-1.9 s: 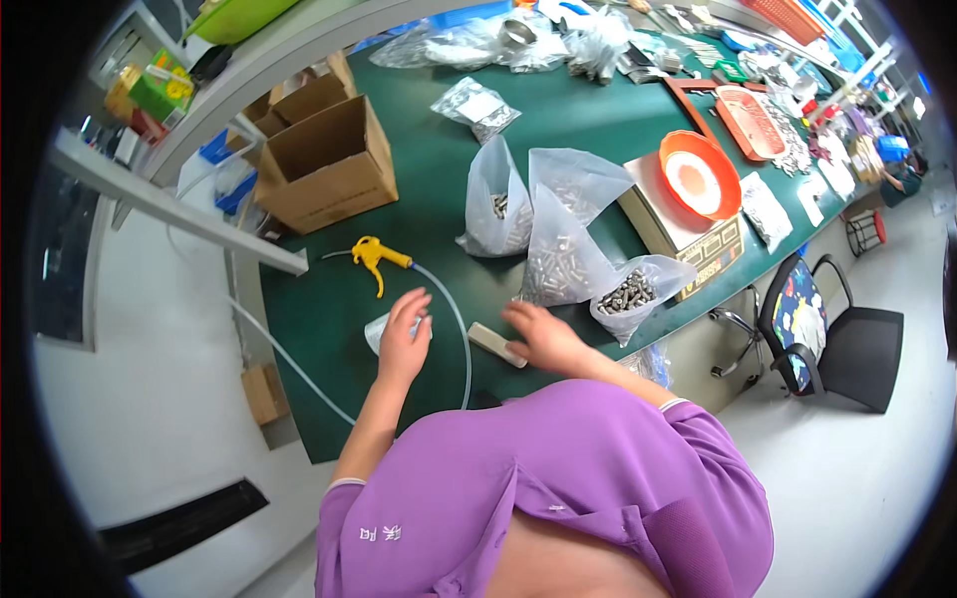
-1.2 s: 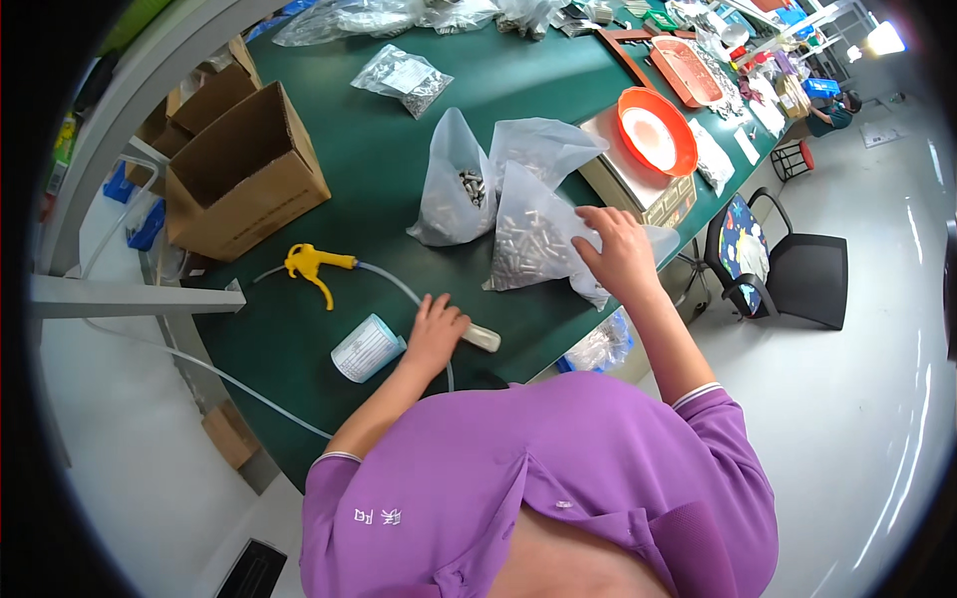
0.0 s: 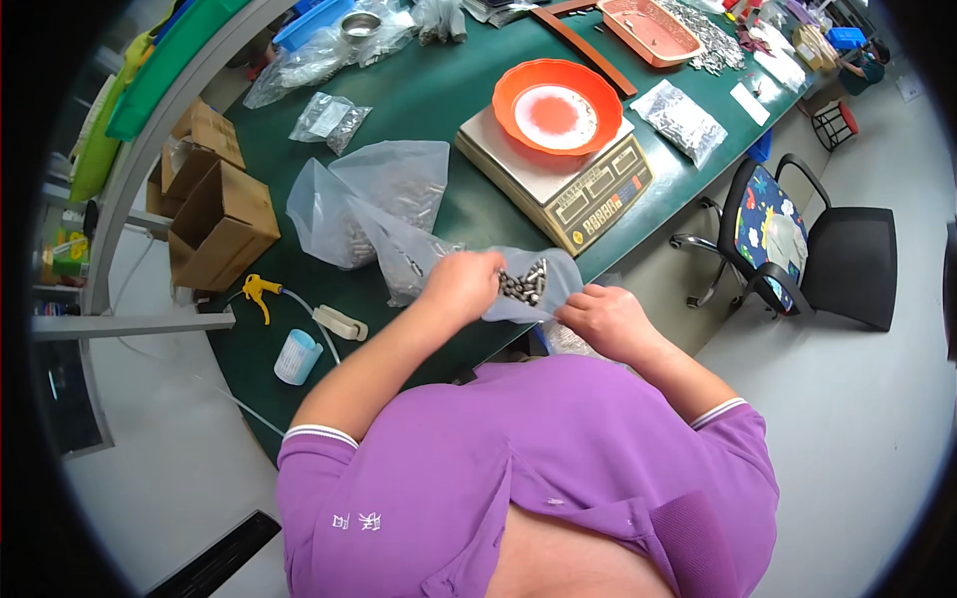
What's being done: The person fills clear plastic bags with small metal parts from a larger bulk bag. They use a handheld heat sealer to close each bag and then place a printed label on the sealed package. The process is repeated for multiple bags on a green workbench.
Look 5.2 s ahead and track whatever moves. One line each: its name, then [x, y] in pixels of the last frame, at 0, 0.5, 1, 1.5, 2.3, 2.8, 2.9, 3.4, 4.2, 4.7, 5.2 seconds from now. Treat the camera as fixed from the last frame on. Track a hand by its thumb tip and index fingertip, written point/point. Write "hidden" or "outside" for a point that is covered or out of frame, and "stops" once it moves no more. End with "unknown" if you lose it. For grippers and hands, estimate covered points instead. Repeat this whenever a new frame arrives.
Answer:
clear plastic bag of metal parts: [526, 286] [448, 352] [422, 367] [417, 363] [427, 358] [454, 374] [453, 375] [456, 373] [449, 371] stops
left hand: [491, 270]/[500, 261] [391, 387]/[399, 360] [392, 418]/[385, 406] [383, 403]/[364, 407] [403, 384]/[402, 373] [404, 401]/[417, 403] [400, 398]/[412, 399] [405, 385]/[412, 388] [402, 397]/[403, 391] [401, 393]/[403, 387] [400, 403]/[398, 394]
right hand: [579, 324]/[574, 320] [516, 350]/[498, 336] [480, 357]/[461, 348] [453, 349]/[436, 333] [456, 355]/[448, 343] [488, 347]/[492, 362] [481, 340]/[488, 351] [473, 337]/[481, 344] [470, 335]/[464, 330] [465, 339]/[457, 335] [467, 339]/[457, 333]

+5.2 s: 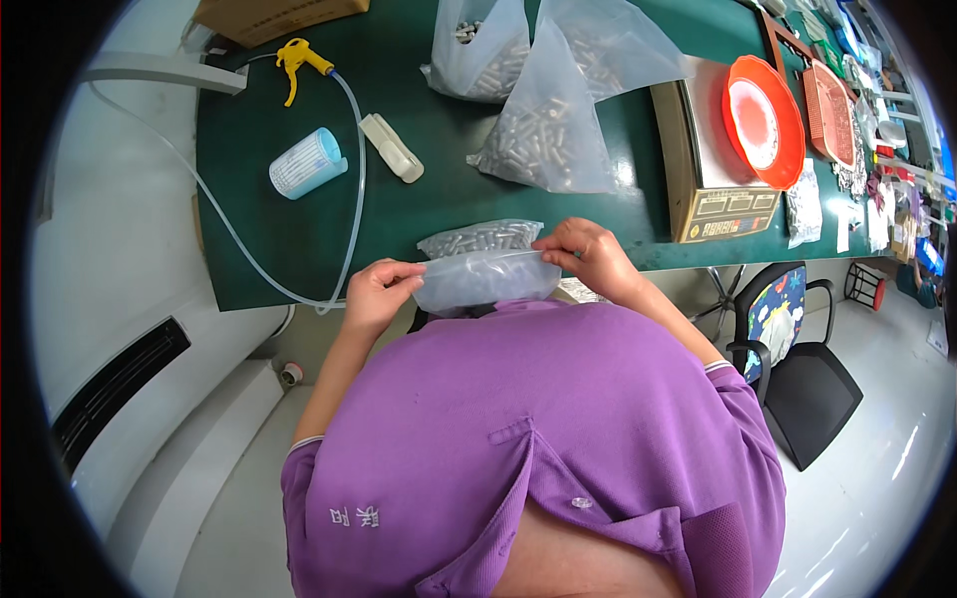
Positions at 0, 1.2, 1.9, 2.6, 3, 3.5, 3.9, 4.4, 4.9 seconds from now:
left hand: [419, 283]/[420, 270] [418, 265]/[418, 260] [414, 262]/[413, 254] [413, 264]/[413, 255] [411, 263]/[412, 255] [410, 266]/[412, 257] [407, 269]/[413, 260] [411, 286]/[417, 275] [423, 283]/[433, 284]

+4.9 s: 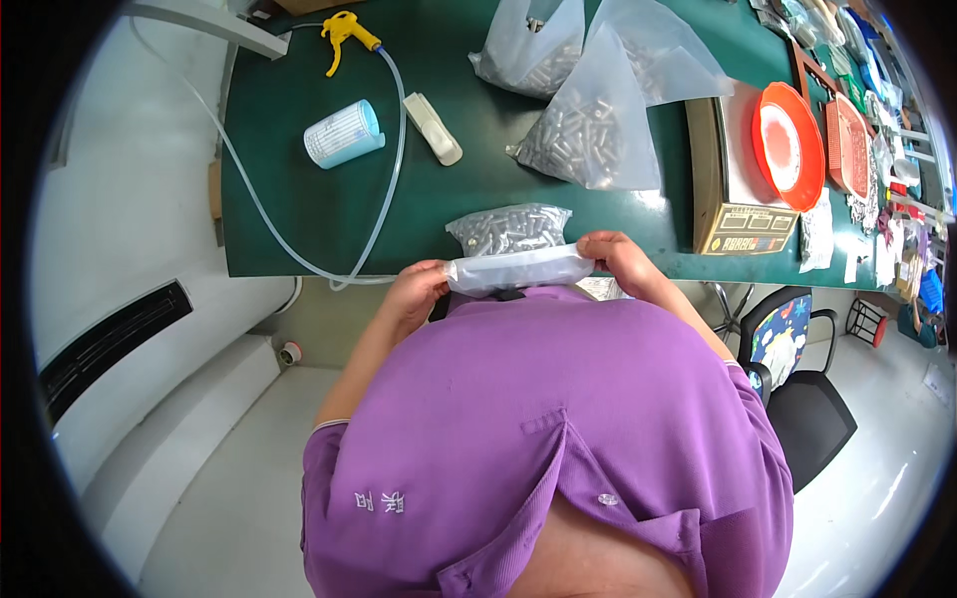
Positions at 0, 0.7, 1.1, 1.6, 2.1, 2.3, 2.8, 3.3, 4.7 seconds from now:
clear plastic bag of metal parts: [513, 247] [513, 245] [526, 244] [506, 243] [514, 227] [516, 243] [536, 239] [524, 244] [532, 237]
cream stapler-style sealer: [434, 129] [434, 129] [434, 129] [434, 129] [434, 129] [434, 129] [434, 129] [432, 126] [590, 190]
left hand: [448, 267]/[458, 269] [461, 253]/[458, 244] [502, 263]/[505, 249] [457, 265]/[460, 244] [504, 265]/[498, 255] [500, 259]/[491, 256] [525, 267]/[518, 260] [537, 264]/[533, 262] [534, 258]/[529, 252]
right hand: [582, 248]/[576, 255] [579, 244]/[574, 252] [579, 247]/[573, 256] [530, 261]/[530, 260] [518, 261]/[517, 256] [544, 263]/[540, 253] [577, 251]/[569, 237] [433, 167]/[461, 129] [577, 199]/[584, 199]

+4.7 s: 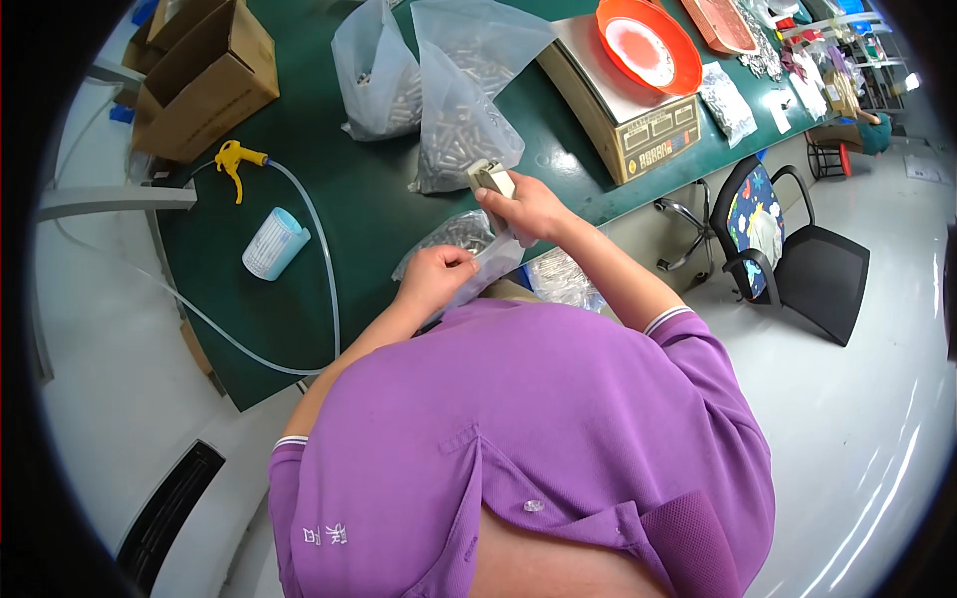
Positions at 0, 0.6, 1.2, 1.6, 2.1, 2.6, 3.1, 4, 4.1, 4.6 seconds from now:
clear plastic bag of metal parts: [465, 250] [462, 248] [458, 263] [455, 263] [478, 256] [440, 268] [468, 250] [453, 257] [445, 258] [403, 265]
cream stapler-style sealer: [492, 184] [488, 181] [458, 198] [462, 195] [423, 219] [421, 214] [392, 233] [543, 188] [560, 196] [560, 196]
left hand: [475, 266]/[470, 263] [474, 267]/[469, 263] [476, 265]/[463, 261] [446, 285]/[440, 264] [441, 279]/[426, 257] [412, 296]/[401, 279] [409, 294]/[398, 281] [413, 306]/[409, 303] [411, 310]/[408, 306] [338, 259]/[332, 259]
right hand: [480, 197]/[492, 194] [471, 193]/[486, 186] [445, 212]/[470, 213] [445, 206]/[465, 207] [410, 231]/[437, 228] [400, 226]/[430, 225] [373, 242]/[402, 238] [534, 207]/[537, 183] [502, 239]/[501, 219] [415, 223]/[413, 214]

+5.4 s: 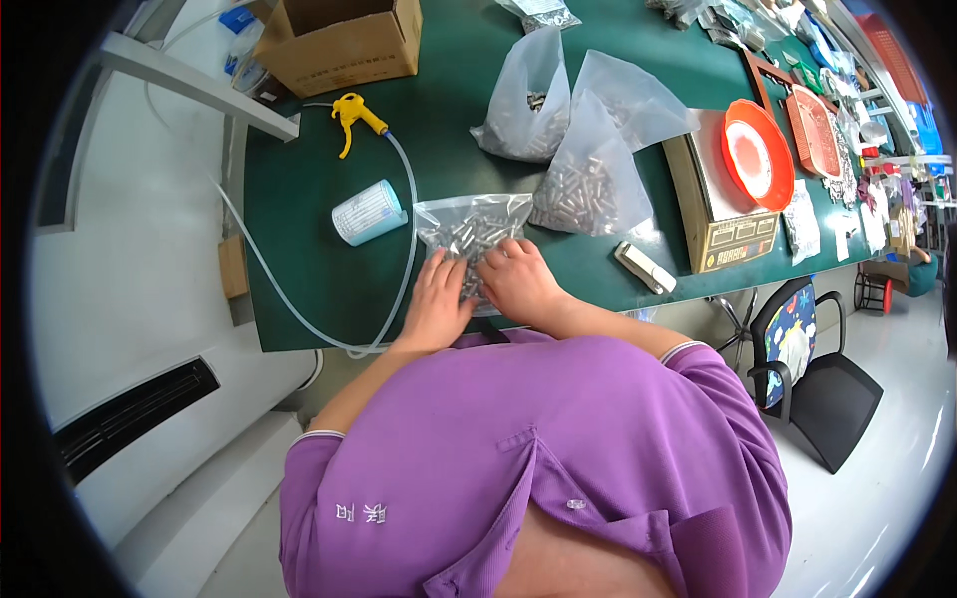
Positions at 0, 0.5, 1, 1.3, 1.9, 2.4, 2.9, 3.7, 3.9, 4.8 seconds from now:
light blue roll of labels: [369, 212] [369, 212] [377, 213] [380, 207] [401, 245] [410, 235] [409, 236] [351, 205] [348, 205] [333, 199]
white printed label: hidden hidden hidden hidden hidden hidden [400, 242] [538, 240] [491, 252] [465, 240]
left hand: [473, 301]/[463, 260] [493, 306]/[467, 253] [349, 224]/[349, 229] [376, 231]/[379, 214] [381, 229]/[409, 227] [390, 228]/[418, 222] [390, 230]/[417, 224] [327, 197]/[330, 200] [324, 207]/[325, 209] [477, 303]/[480, 249]
right hand: [493, 298]/[480, 260] [491, 287]/[478, 247] [465, 231]/[461, 219] [408, 215]/[414, 178] [426, 244]/[423, 214] [432, 248]/[429, 228] [432, 250]/[426, 238] [556, 230]/[563, 217] [520, 243]/[534, 224] [481, 279]/[488, 235]

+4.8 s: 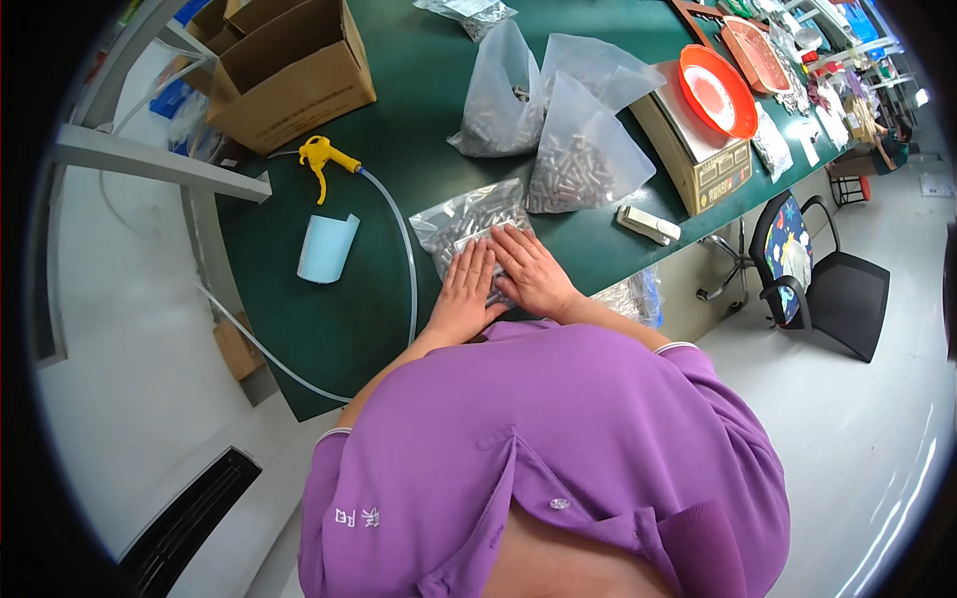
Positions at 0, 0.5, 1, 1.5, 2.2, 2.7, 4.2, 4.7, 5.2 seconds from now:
clear plastic bag of metal parts: [583, 154] [583, 154] [583, 154] [575, 158] [586, 212] [572, 214] [568, 235] stops
white printed label: [481, 242] [501, 235] stops
left hand: [501, 304]/[490, 250] [507, 309]/[496, 245] [556, 186]/[557, 130] [563, 160]/[559, 153] [555, 262]/[542, 264] [554, 241]/[548, 233] [521, 248]/[520, 255] [519, 230]/[523, 243] [528, 261]/[522, 261]
right hand: [500, 279]/[494, 234] [508, 274]/[522, 222] [617, 130]/[626, 107] [623, 148]/[605, 150] [667, 205]/[668, 198] [621, 216]/[614, 196] [627, 205]/[627, 216] [605, 197]/[606, 214] [623, 215]/[618, 225]

